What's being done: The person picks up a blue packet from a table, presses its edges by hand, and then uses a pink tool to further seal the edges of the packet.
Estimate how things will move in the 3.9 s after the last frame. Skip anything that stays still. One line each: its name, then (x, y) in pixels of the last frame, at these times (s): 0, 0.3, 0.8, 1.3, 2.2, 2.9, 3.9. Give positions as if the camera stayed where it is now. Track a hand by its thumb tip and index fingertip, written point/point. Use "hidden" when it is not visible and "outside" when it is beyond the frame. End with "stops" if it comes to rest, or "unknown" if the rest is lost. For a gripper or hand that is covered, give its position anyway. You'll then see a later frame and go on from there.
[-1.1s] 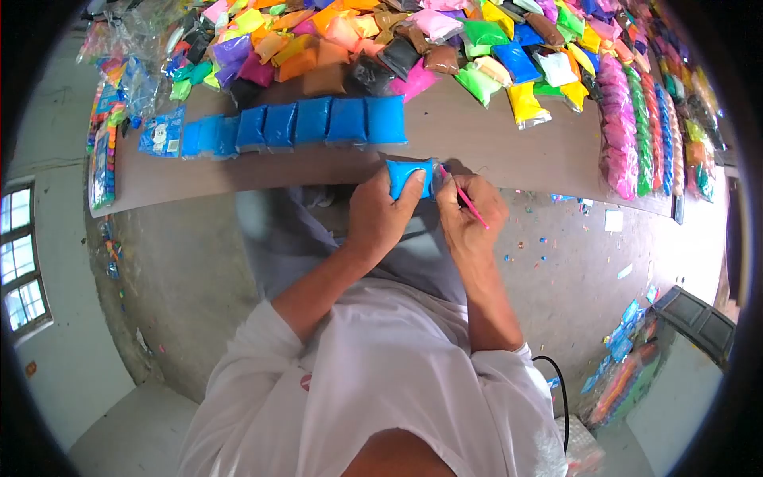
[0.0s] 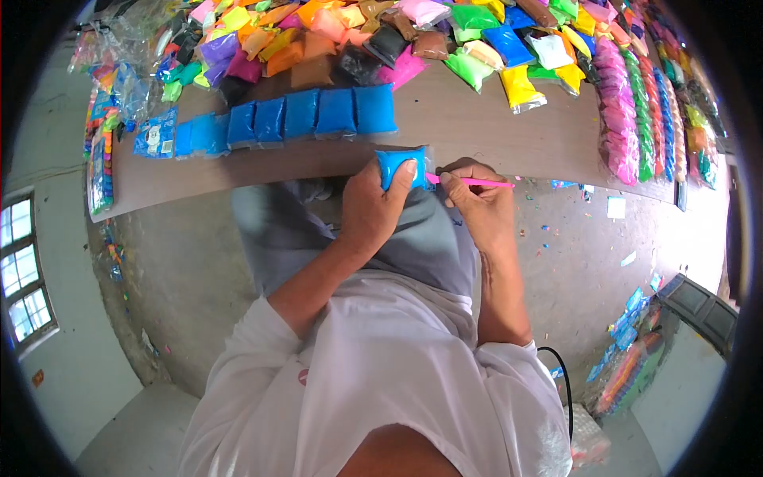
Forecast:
blue clay packet: (403, 168) (410, 156) (423, 135) (427, 132) (433, 147) (440, 153) (437, 156)
pink plastic sculpting tool: (470, 181) (477, 170) (477, 172) (508, 172) (500, 171) (514, 173) (498, 178)
left hand: (412, 165)/(403, 163) (422, 154)/(411, 156) (437, 136)/(418, 136) (437, 135)/(412, 136) (431, 155)/(417, 140) (430, 165)/(427, 151) (423, 167)/(423, 157)
right hand: (447, 178)/(447, 186) (450, 166)/(451, 174) (453, 165)/(452, 172) (489, 154)/(483, 160) (480, 157)/(476, 155) (494, 159)/(488, 164) (482, 164)/(474, 169)

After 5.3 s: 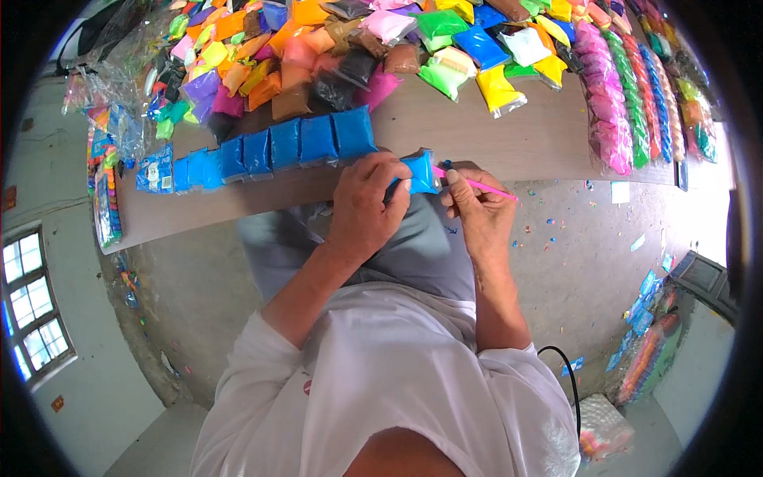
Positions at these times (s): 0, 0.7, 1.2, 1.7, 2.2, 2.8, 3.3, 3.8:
pink plastic sculpting tool: (476, 184) (475, 186) (475, 187) (479, 197) (482, 193) (495, 189) (484, 164) (474, 142)
left hand: (403, 185)/(403, 176) (423, 172)/(405, 174) (424, 195)/(405, 182) (416, 199)/(410, 177) (422, 196)/(418, 177) (421, 172)/(407, 165) (417, 161)/(406, 163) (427, 149)/(406, 155)
right hand: (452, 175)/(447, 177) (454, 176)/(446, 181) (463, 177)/(452, 183) (462, 185)/(455, 190) (469, 181)/(460, 187) (478, 180)/(475, 174) (464, 166)/(462, 168) (459, 154)/(458, 153)

